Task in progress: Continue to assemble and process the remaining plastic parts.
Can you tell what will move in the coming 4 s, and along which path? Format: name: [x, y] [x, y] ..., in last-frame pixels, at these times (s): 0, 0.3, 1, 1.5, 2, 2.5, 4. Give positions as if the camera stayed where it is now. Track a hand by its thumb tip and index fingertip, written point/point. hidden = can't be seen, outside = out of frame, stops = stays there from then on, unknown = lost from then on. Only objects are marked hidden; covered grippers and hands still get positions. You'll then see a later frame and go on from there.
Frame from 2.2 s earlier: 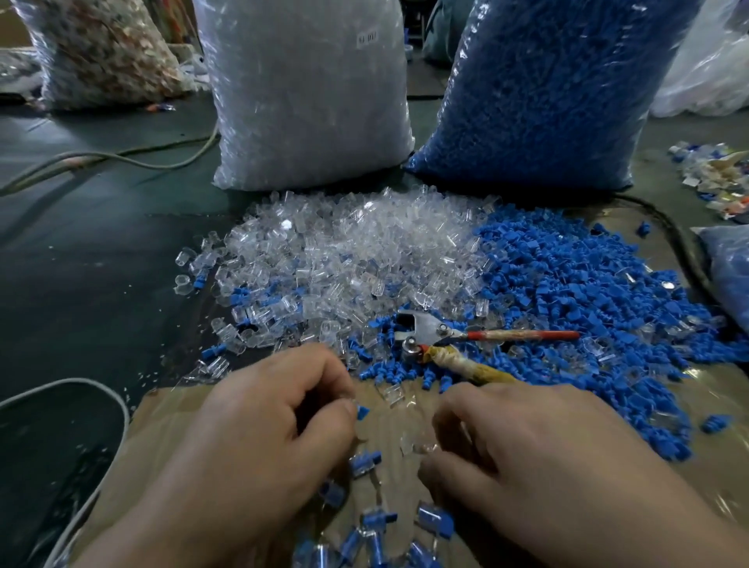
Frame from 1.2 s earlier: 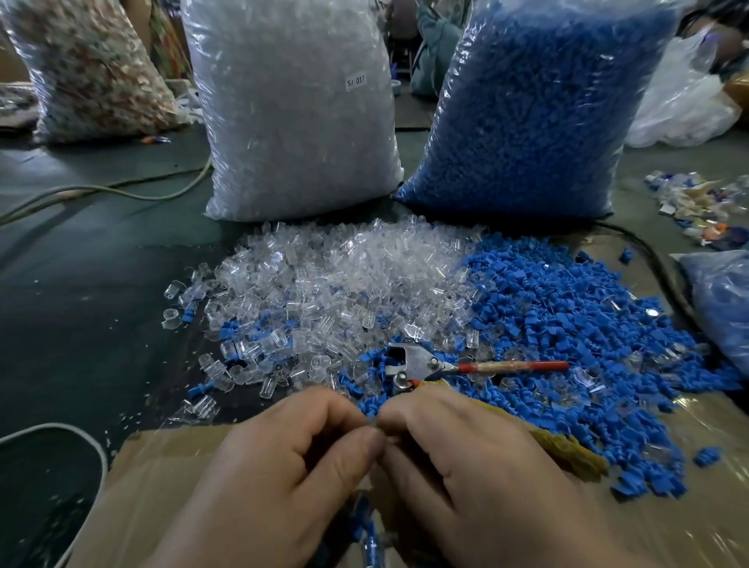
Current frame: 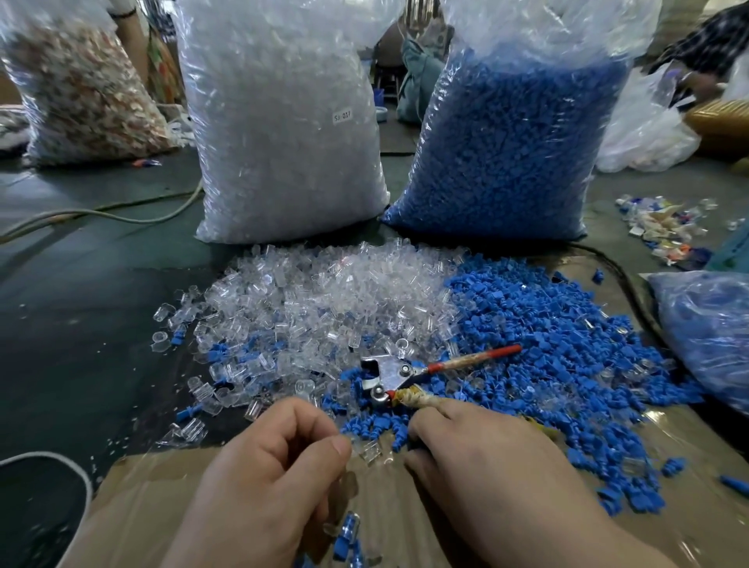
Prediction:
pliers with red and yellow handles: [428, 378] [426, 379] [426, 379] [426, 379] [426, 379] [427, 398] [415, 425]
blue and clear plastic part: hidden hidden [358, 436] [365, 448] [342, 423] [341, 420] [329, 409]
left hand: [347, 435]/[337, 453] [352, 441]/[343, 440] [342, 436]/[356, 419] [366, 461]/[369, 422] [337, 434]/[336, 419] [336, 432]/[335, 416] [326, 434]/[329, 403]
right hand: [393, 435]/[406, 426] [413, 425]/[417, 424] [368, 445]/[360, 442] [369, 456]/[357, 446] [425, 403]/[432, 330] [435, 433]/[423, 360] [415, 466]/[401, 395]

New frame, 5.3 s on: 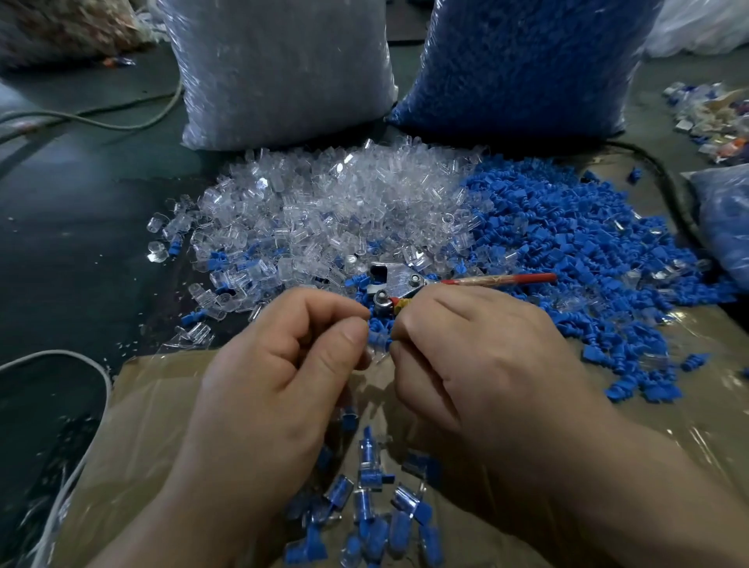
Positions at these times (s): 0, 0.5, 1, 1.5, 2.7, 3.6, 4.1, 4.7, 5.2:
blue and clear plastic part: [374, 334] [360, 355] hidden hidden hidden hidden hidden hidden hidden
blue and clear plastic part: hidden hidden hidden [358, 332] [376, 337] [363, 334] [366, 329] [353, 319] [349, 322]
left hand: [354, 330]/[370, 321] [356, 350]/[349, 347] [356, 386]/[329, 403] [346, 348]/[372, 317] [381, 379]/[383, 358] [366, 331]/[356, 332] [379, 342]/[361, 317] [348, 338]/[345, 300] [357, 352]/[349, 314]
right hand: [392, 325]/[408, 349] [387, 347]/[411, 372] [343, 360]/[380, 347] [342, 343]/[362, 341] [384, 351]/[374, 333] [371, 338]/[340, 304] [384, 342]/[331, 296] [365, 319]/[368, 321] [361, 339]/[339, 323]

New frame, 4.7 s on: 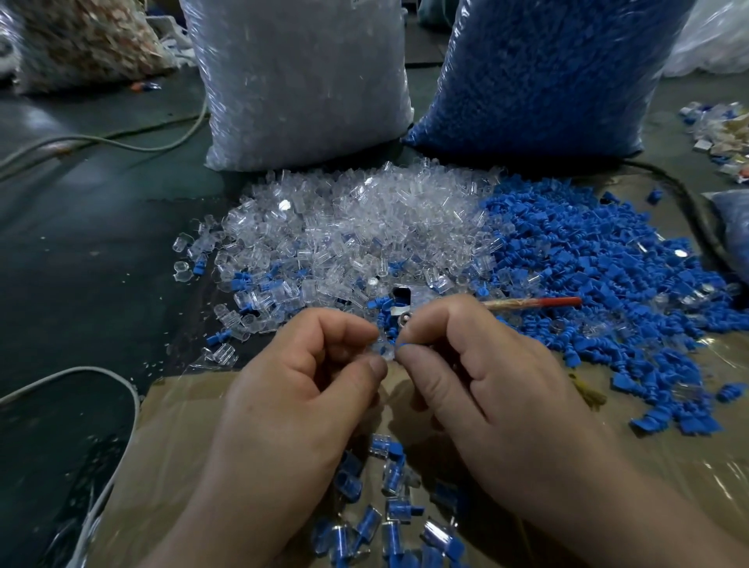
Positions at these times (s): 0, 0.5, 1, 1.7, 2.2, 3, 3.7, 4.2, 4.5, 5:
pliers with red and yellow handles: [459, 306] [459, 306] [462, 323] [498, 264] [459, 360] [472, 321] [474, 313] stops
blue and clear plastic part: [385, 349] [380, 350] [376, 351] [374, 347] [370, 342] [372, 353] [404, 355] [419, 392] hidden hidden
left hand: [380, 368]/[374, 327] [389, 381]/[379, 341] [373, 373]/[370, 347] [371, 370]/[365, 343] [374, 356]/[360, 341] [377, 361]/[364, 346] [401, 377]/[410, 347] [425, 391]/[414, 395] [372, 383]/[347, 393] [360, 349]/[343, 303]
right hand: [402, 351]/[401, 352] [393, 369]/[369, 351] [450, 359]/[455, 277] [485, 312]/[484, 262] [451, 399]/[437, 331] [453, 353]/[475, 301] [414, 360]/[427, 373] [416, 392]/[447, 439] [411, 378]/[436, 371] [410, 357]/[419, 355]

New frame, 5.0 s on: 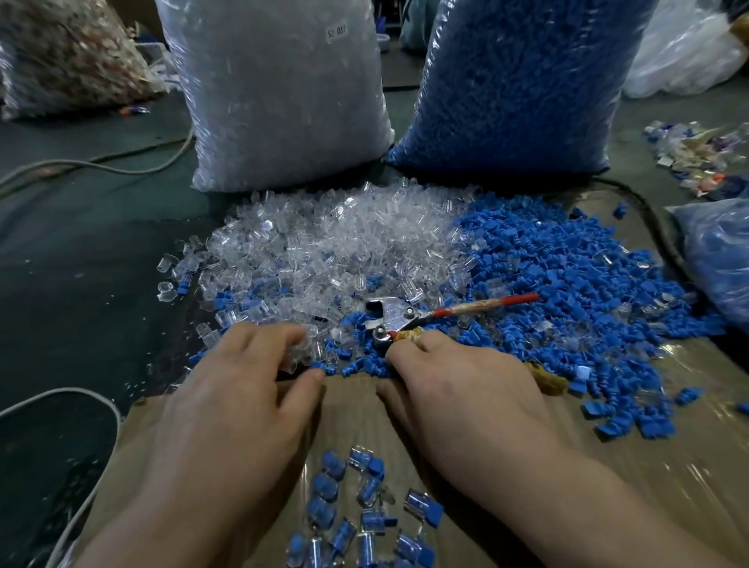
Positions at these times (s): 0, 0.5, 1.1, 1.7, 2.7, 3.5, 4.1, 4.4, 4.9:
pliers with red and yellow handles: [433, 322] [433, 322] [433, 322] [433, 322] [433, 322] [429, 334] [411, 358] stops
blue and clear plastic part: hidden hidden [377, 366] [365, 355] [358, 369] [340, 357] [323, 346] [327, 348] [327, 353]
left hand: [331, 363]/[317, 319] [324, 366]/[322, 323] [320, 374]/[311, 373] [357, 380]/[345, 354] [368, 400]/[363, 361] [343, 385]/[338, 353] [328, 368]/[329, 341] [328, 372]/[332, 342] [332, 364]/[324, 338]
right hand: [380, 370]/[390, 367] [386, 368]/[391, 372] [371, 374]/[364, 357] [372, 364]/[365, 350] [372, 381]/[361, 376] [428, 361]/[426, 309] [415, 398]/[410, 335] [412, 404]/[403, 336] [400, 403]/[408, 353]

